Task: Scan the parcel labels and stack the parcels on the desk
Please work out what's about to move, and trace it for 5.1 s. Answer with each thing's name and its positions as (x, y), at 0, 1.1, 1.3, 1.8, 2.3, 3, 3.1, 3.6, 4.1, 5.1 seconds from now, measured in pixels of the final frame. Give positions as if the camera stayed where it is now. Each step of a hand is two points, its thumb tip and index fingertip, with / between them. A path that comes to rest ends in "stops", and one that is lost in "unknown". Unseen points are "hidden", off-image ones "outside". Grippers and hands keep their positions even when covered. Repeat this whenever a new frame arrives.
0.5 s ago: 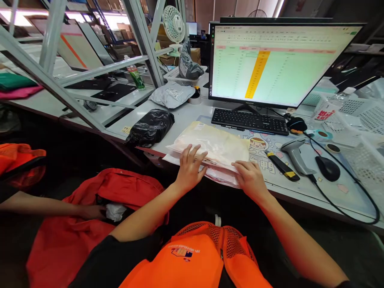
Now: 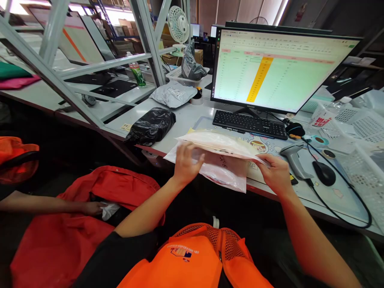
white and cream printed zip bag: (219, 146) (258, 146) (249, 145) (245, 143) (221, 144) (243, 152) (249, 152) (248, 158) (245, 162) (231, 161)
left hand: (202, 153)/(197, 146) (212, 142)/(211, 123) (214, 125)/(212, 125) (200, 113)/(195, 118) (322, 134)/(315, 134) (237, 128)/(235, 119) (250, 136)/(247, 130) (244, 140)/(243, 144) (258, 140)/(253, 142) (229, 143)/(227, 142)
right hand: (255, 159)/(254, 158) (314, 133)/(311, 139) (295, 131)/(293, 133) (319, 130)/(316, 131) (307, 136)/(299, 137) (304, 130)/(298, 133) (303, 130)/(296, 133) (283, 142)/(282, 128) (264, 143)/(258, 146) (269, 155)/(261, 151)

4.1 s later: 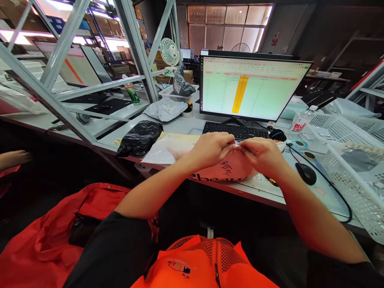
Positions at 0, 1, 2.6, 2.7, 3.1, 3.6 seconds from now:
white and cream printed zip bag: (227, 166) (215, 166) (214, 190) (196, 204) (175, 217) (178, 204)
crumpled white bag with black lettering: hidden (228, 148) hidden hidden (193, 152) (173, 150)
left hand: (235, 145)/(232, 147) (213, 150)/(211, 149) (186, 190)/(186, 193) (172, 194)/(173, 198) (137, 198)/(144, 203) (169, 187)/(172, 185)
right hand: (241, 148)/(238, 151) (246, 158)/(238, 155) unknown

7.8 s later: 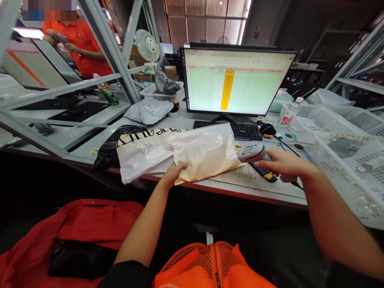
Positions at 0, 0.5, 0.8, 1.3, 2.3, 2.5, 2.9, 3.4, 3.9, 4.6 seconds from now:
white and cream printed zip bag: (206, 154) (207, 154) (206, 192) stops
crumpled white bag with black lettering: (147, 152) (147, 152) (147, 153) (159, 137) (208, 158) (206, 159) (206, 160) (214, 159) (183, 164) (183, 164)
flat white and cream bag with handwriting: hidden hidden (154, 156) (154, 156) (154, 156) (154, 156) (154, 156) (154, 156) (154, 156) (145, 133)
gray barcode scanner: (254, 152) (264, 153) (265, 154) (264, 153) (273, 142) (261, 147) (260, 145) (251, 149) (245, 150) (242, 156)
left hand: (188, 166)/(188, 158) (189, 167)/(189, 160) (163, 155)/(156, 144) (136, 128)/(132, 130) (194, 149)/(192, 156) (193, 150)/(191, 157) (192, 148)/(191, 154) (196, 142)/(193, 141) (151, 176)/(156, 163) (117, 89)/(114, 95)
right hand: (254, 162)/(256, 158) (260, 160)/(269, 155) (262, 161)/(269, 155) (262, 161)/(269, 156) (269, 154)/(282, 159) (260, 157)/(264, 158) (257, 157)/(263, 157) (251, 159)/(250, 157) (245, 159)/(243, 156) (240, 165)/(238, 159)

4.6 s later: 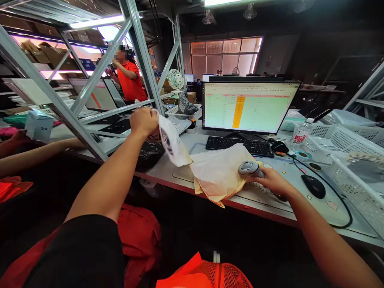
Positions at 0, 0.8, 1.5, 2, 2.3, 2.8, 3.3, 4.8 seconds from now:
white and cream printed zip bag: (217, 198) (217, 198) (217, 198) (217, 198) (214, 200) (220, 217) (208, 195) (207, 195)
crumpled white bag with black lettering: (221, 171) (221, 171) (221, 171) (221, 171) (200, 180) (193, 186) (178, 189) (178, 192)
flat white and cream bag with handwriting: (173, 142) (239, 165) (241, 171) (243, 170) (238, 173) (237, 183) (207, 160) (203, 162)
gray barcode scanner: (251, 170) (250, 159) (249, 148) (286, 164) (279, 170) (280, 170) hidden (290, 178)
left hand: (156, 111)/(153, 116) (226, 198)/(231, 187) (229, 203)/(229, 192) (233, 166)/(225, 160) (225, 162)/(217, 148) (216, 176)/(212, 169) (191, 164)/(189, 164) (188, 163)/(188, 165)

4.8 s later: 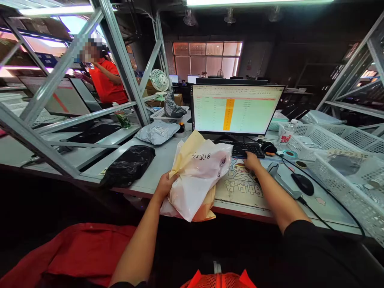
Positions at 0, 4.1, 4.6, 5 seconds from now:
gray barcode scanner: (282, 178) (275, 172) (274, 166) (274, 167)
black parcel with shipping label: (128, 166) (194, 169) (209, 175) (209, 175)
left hand: (181, 173)/(180, 174) (167, 158)/(173, 166) (188, 165)/(190, 172) (188, 165)/(190, 173)
right hand: (245, 160)/(245, 153) (269, 174)/(280, 170) (273, 177)/(278, 172) unknown

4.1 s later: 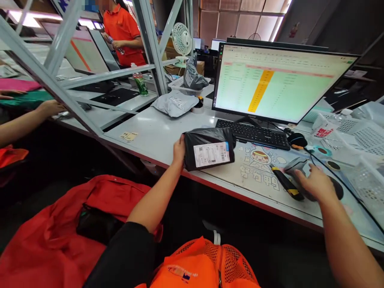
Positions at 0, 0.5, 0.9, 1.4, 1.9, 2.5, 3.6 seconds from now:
black parcel with shipping label: (209, 149) (223, 157) (223, 157) (223, 158) (222, 159) (223, 158) (213, 151)
left hand: (183, 132)/(187, 142) (202, 143)/(203, 151) (202, 143)/(203, 152) (202, 142)/(205, 150) (203, 143)/(205, 151) (203, 142)/(205, 150) (194, 133)/(195, 142)

